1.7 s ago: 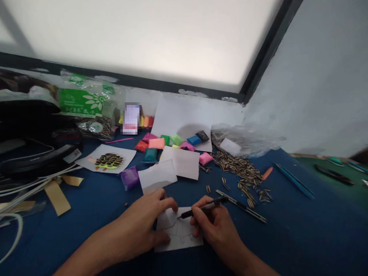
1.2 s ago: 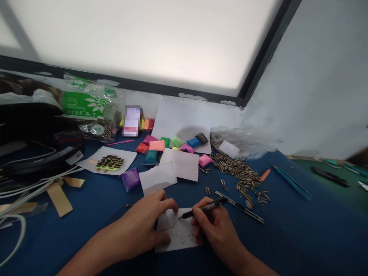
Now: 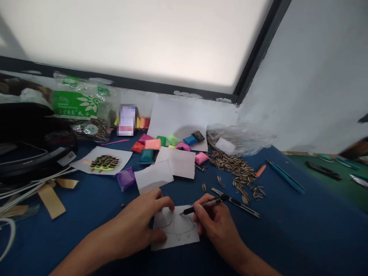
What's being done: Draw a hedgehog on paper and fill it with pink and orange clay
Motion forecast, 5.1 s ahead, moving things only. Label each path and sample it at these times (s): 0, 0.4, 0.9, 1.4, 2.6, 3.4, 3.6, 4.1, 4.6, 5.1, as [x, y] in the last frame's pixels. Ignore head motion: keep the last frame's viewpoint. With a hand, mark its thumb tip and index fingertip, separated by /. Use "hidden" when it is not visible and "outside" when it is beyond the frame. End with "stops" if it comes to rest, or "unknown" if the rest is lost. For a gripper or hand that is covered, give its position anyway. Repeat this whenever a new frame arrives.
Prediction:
black pen: [204, 205] [204, 205] [207, 204] [210, 204] [217, 201] [200, 217] [200, 217] [213, 205] [206, 231] [202, 228]
left hand: [159, 234]/[172, 215] [159, 233]/[172, 216] [159, 233]/[171, 216] [158, 234]/[171, 215] [157, 231]/[165, 212] [153, 231]/[168, 210] [153, 234]/[168, 213] [155, 235]/[169, 215] [157, 233]/[172, 217] [154, 236]/[172, 216]
right hand: [191, 200]/[195, 214] [192, 200]/[195, 214] [194, 200]/[198, 215] [195, 199]/[201, 214] [208, 193]/[213, 210] [204, 199]/[197, 201] [202, 203]/[206, 213] [200, 209]/[208, 209] [186, 223]/[187, 231] [184, 220]/[186, 231]

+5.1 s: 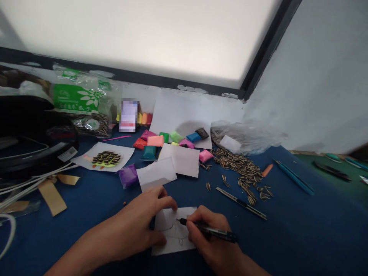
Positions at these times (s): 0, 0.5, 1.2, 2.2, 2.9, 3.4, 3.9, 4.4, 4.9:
right hand: [189, 221]/[190, 233] [187, 230]/[188, 241] [187, 230]/[185, 241] [186, 230]/[184, 241] [186, 231]/[185, 242] [187, 231]/[185, 244] [191, 220]/[192, 233] [188, 224]/[187, 235] [188, 225]/[186, 237]

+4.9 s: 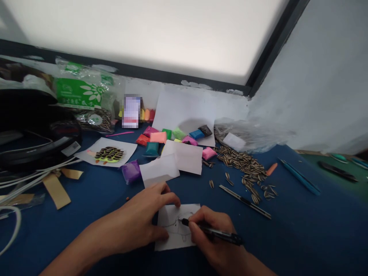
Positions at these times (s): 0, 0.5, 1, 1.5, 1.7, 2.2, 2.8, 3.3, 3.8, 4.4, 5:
black pen: [210, 231] [213, 228] [213, 229] [213, 230] [214, 230] [217, 229] [215, 225] [216, 226] [218, 227] [217, 229] [218, 223]
right hand: [192, 222]/[189, 233] [194, 218]/[192, 230] [194, 218]/[195, 232] [194, 221]/[192, 233] [195, 220]/[195, 233] [196, 220]/[197, 233] [196, 216]/[196, 228] [195, 216]/[196, 229] [197, 218]/[198, 231] [197, 220]/[199, 234] [199, 213]/[199, 226]

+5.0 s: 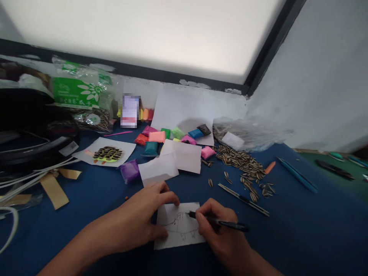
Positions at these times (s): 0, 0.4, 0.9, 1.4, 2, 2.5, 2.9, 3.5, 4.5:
black pen: [217, 221] [217, 221] [217, 224] [218, 224] [221, 224] [219, 221] [219, 221] [219, 222] [227, 217]
right hand: [198, 212]/[198, 224] [199, 211]/[199, 224] [198, 214]/[199, 229] [198, 214]/[200, 228] [200, 214]/[203, 227] [200, 211]/[202, 225] [200, 211]/[202, 225] [200, 213]/[202, 226] [207, 207]/[209, 221]

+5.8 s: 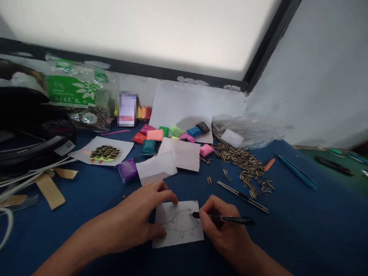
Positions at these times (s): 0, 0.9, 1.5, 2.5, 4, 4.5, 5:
black pen: [221, 218] [221, 219] [224, 217] [223, 219] [212, 230] [214, 231] [216, 232]
left hand: [160, 229]/[176, 207] [160, 229]/[176, 207] [159, 230]/[176, 208] [161, 229]/[177, 208] [154, 232]/[175, 207] stops
right hand: [200, 210]/[204, 222] [201, 212]/[205, 225] [203, 207]/[206, 220] [203, 210]/[207, 222] [192, 221]/[193, 233] [193, 222]/[195, 234] [195, 223]/[199, 236]

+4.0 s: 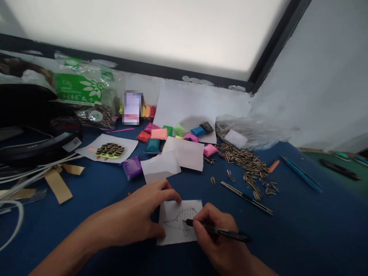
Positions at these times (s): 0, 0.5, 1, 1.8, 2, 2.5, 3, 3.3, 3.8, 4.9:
black pen: [216, 230] [218, 231] [220, 232] [218, 234] [221, 230] [219, 228] [220, 230] stops
right hand: [196, 220]/[197, 232] [197, 222]/[199, 233] [199, 222]/[203, 235] [196, 226]/[199, 238] [200, 220]/[204, 233] [197, 218]/[199, 231] [199, 220]/[201, 233] [201, 220]/[205, 234] [200, 217]/[203, 230] [201, 220]/[203, 233]

